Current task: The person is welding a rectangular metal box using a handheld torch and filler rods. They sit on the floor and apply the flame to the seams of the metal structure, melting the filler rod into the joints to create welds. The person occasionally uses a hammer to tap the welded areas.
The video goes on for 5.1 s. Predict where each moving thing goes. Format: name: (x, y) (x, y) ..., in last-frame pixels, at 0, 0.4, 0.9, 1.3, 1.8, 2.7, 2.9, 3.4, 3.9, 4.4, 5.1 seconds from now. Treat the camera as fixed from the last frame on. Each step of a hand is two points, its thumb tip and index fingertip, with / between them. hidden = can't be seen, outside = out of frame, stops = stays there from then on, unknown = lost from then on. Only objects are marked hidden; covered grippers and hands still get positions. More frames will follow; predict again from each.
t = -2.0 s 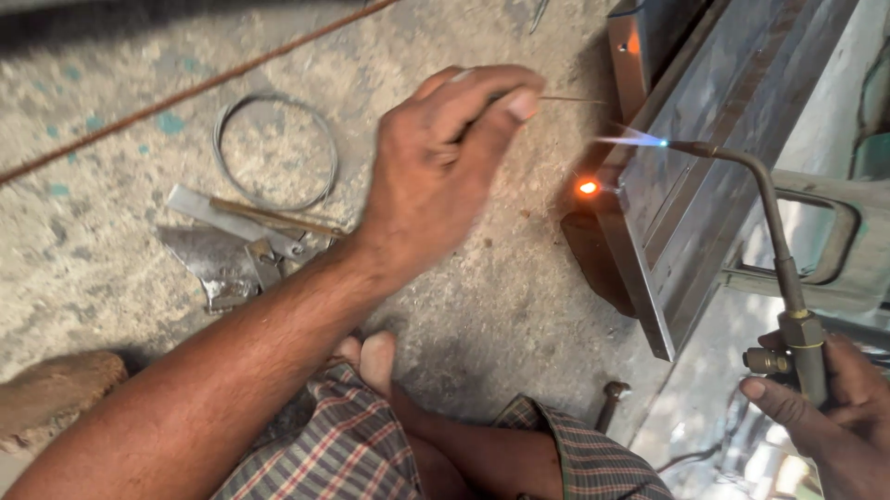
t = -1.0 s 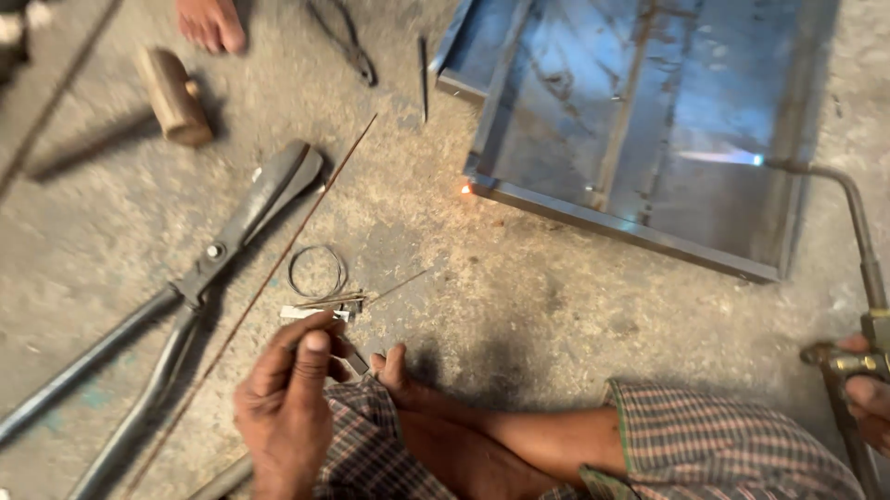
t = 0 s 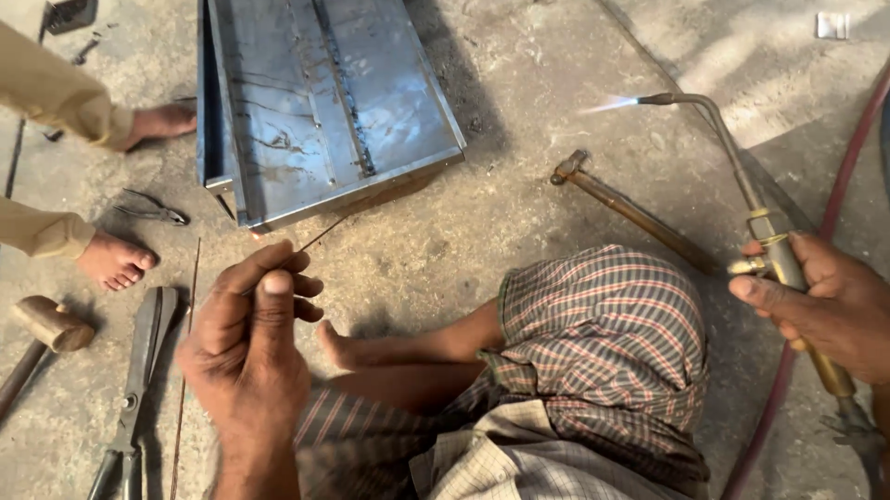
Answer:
gas welding torch: (759, 222) (722, 319) (705, 318) (667, 327) (690, 333) (679, 343) (678, 344) (655, 329) (595, 284) stops
thin filler rod: (317, 237) hidden hidden hidden hidden (438, 279) (437, 277) (428, 253) (387, 190) stops
left hand: (287, 281)/(291, 259) (409, 222)/(418, 197) (399, 211)/(411, 195) (396, 227)/(405, 225) (402, 270)/(414, 263) (438, 321)/(451, 305) (417, 329)/(450, 300) (399, 301)/(432, 268) (360, 205)/(364, 196) stops
right hand: (739, 284)/(759, 260) (709, 389)/(717, 363) (684, 383)/(702, 364) (654, 385)/(671, 364) (684, 399)/(696, 381) (667, 402)/(680, 382) (666, 401)/(680, 379) (644, 400)/(663, 372) (599, 354)/(627, 334) (589, 347)/(617, 324) (593, 347)/(622, 322)

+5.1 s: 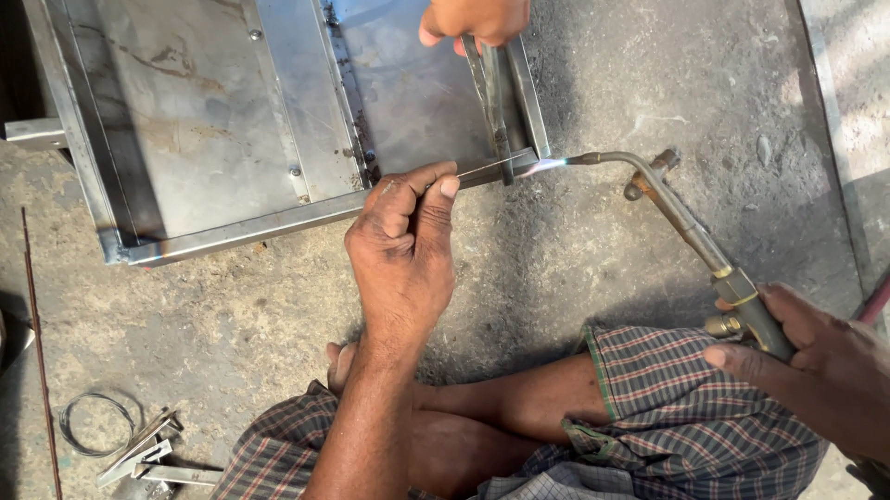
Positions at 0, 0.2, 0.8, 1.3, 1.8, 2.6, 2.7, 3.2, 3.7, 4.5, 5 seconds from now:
gas welding torch: (720, 269) (713, 261) (712, 268) (712, 271) (712, 268) (713, 269) (714, 268) (716, 266) (721, 265) (718, 264) (761, 252)
thin filler rod: (488, 167) (489, 169) (501, 173) (504, 174) (502, 174) (505, 175) (505, 174) (505, 172) (499, 172) (498, 168) (483, 158)
left hand: (453, 186)/(453, 171) (449, 187)/(451, 175) (460, 183)/(462, 172) (462, 182)/(466, 172) (466, 180)/(467, 169) (467, 180)/(468, 170) (469, 179)/(470, 171) (468, 179)/(470, 169) (466, 183)/(467, 172) (462, 178)/(464, 167) (440, 174)/(443, 163)
right hand: (707, 349)/(739, 315) (709, 345)/(739, 313) (700, 348)/(746, 332) (703, 354)/(755, 347) (702, 349)/(742, 337) (701, 349)/(741, 334) (702, 350)/(744, 336) (709, 354)/(757, 342) (715, 349)/(745, 325) (708, 345)/(743, 323) (743, 343)/(773, 306)

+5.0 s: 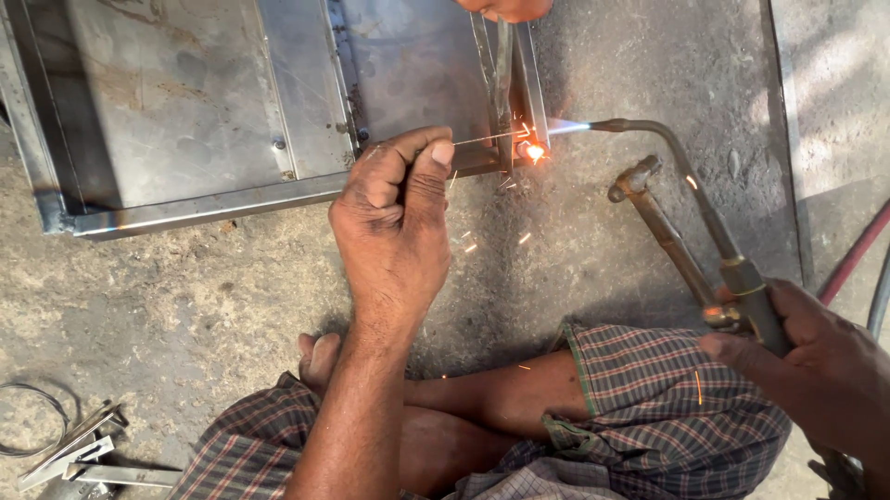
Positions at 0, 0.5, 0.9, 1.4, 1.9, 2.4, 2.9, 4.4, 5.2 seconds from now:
gas welding torch: (730, 254) (778, 266) (770, 274) (779, 278) (787, 287) (782, 290) (780, 291) (783, 290) (738, 276)
thin filler rod: (488, 137) (495, 140) (496, 141) (500, 138) (499, 131) (500, 128) (473, 105) (484, 111) (496, 133)
left hand: (443, 151)/(445, 140) (449, 153)/(452, 139) (451, 153)/(453, 143) (454, 152)/(456, 139) (453, 149)/(455, 136) (463, 147)/(464, 129) (410, 135)/(413, 114) (422, 132)/(427, 118) (455, 134)/(461, 124)
right hand: (712, 340)/(738, 306) (750, 346)/(783, 318) (744, 350)/(778, 328) (750, 354)/(787, 328) (754, 354)/(788, 334) (747, 360)/(784, 334) (741, 361)/(778, 338) (746, 366)/(786, 340) (709, 356)/(760, 349)

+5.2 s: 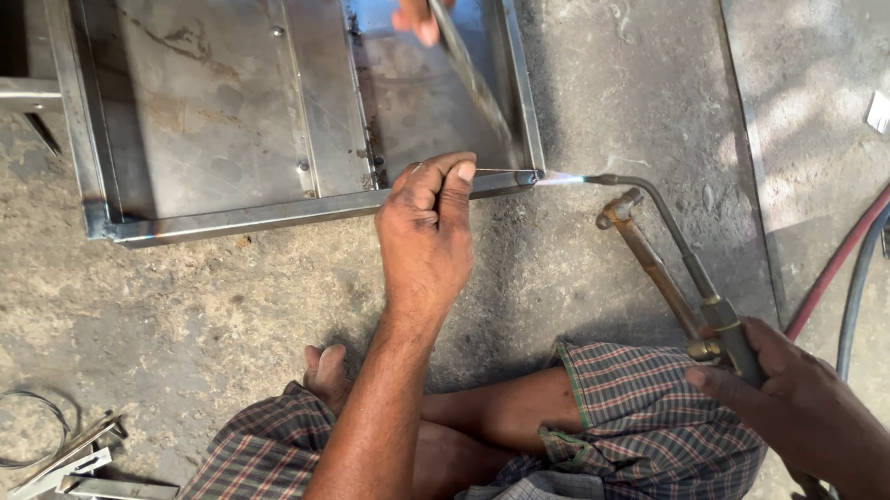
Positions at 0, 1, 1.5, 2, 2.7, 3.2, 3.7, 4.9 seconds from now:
gas welding torch: (711, 297) (670, 275) (671, 274) (694, 245) (696, 244) (693, 241) (691, 243) (708, 250)
right hand: (692, 371)/(736, 364) (654, 345)/(697, 342) (662, 344)/(680, 317) (700, 321)/(707, 285) (700, 316)/(704, 278) (696, 318)/(702, 281) (694, 320)/(699, 282) (709, 327)/(711, 284)

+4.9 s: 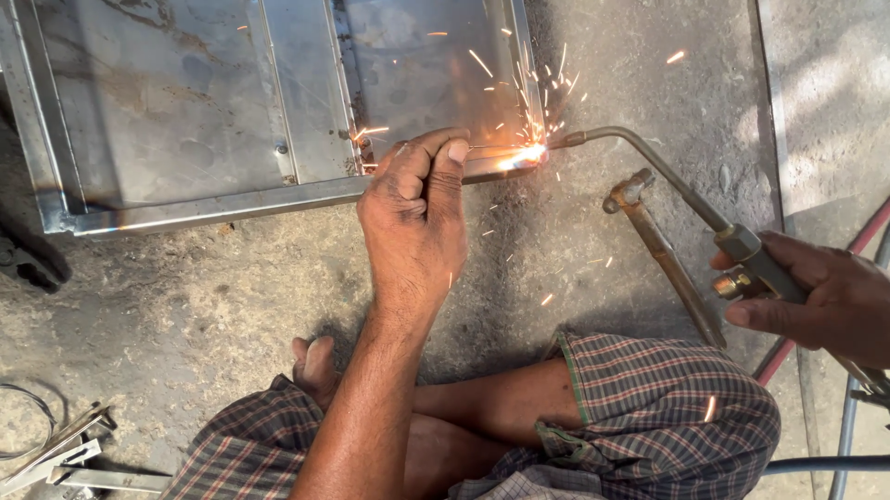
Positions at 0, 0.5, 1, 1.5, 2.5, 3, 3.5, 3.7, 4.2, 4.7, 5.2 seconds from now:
gas welding torch: (725, 231) (708, 230) (706, 229) (705, 230) (701, 228) (714, 235) (700, 233) (700, 233) (697, 233) (697, 233) (707, 238)
left hand: (459, 152)/(462, 141) (464, 156)/(467, 145) (465, 156)/(466, 145) (465, 158)/(468, 147) (463, 162)/(464, 150) (465, 162)/(465, 151) (469, 164)/(469, 153) stops
right hand: (721, 313)/(725, 266) (710, 308)/(718, 264) (705, 309)/(712, 265) (703, 308)/(710, 264) (703, 308)/(708, 267) (713, 315)/(722, 271) (704, 310)/(707, 268) (702, 311)/(706, 269) (702, 311)/(703, 270) (701, 312)/(704, 271) (714, 318)/(716, 275)

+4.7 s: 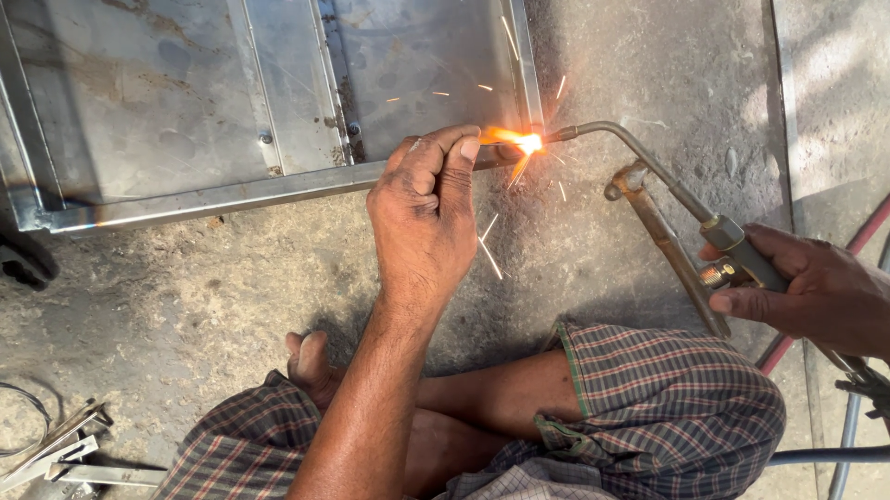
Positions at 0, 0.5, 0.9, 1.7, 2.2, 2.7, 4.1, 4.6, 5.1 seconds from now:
gas welding torch: (709, 219) (719, 224) (707, 225) (702, 222) (700, 226) (704, 225) (765, 212) (737, 224) (625, 297)
thin filler rod: (499, 142) (501, 143) (506, 144) (505, 146) (505, 147) (506, 148) outside hidden hidden
left hand: (472, 149)/(473, 137) (475, 148)/(478, 136) (492, 153)/(488, 136) (494, 156)/(494, 145) (492, 157)/(492, 146) (495, 159)/(493, 144) outside (225, 495)/(180, 485) (243, 490)/(204, 468)
right hand: (710, 300)/(714, 258) (723, 307)/(726, 262) (708, 303)/(712, 260) (707, 304)/(709, 261) (704, 307)/(708, 264) (705, 308)/(707, 266) (756, 297)/(763, 259) (721, 335)/(737, 281) (624, 411)/(631, 353)

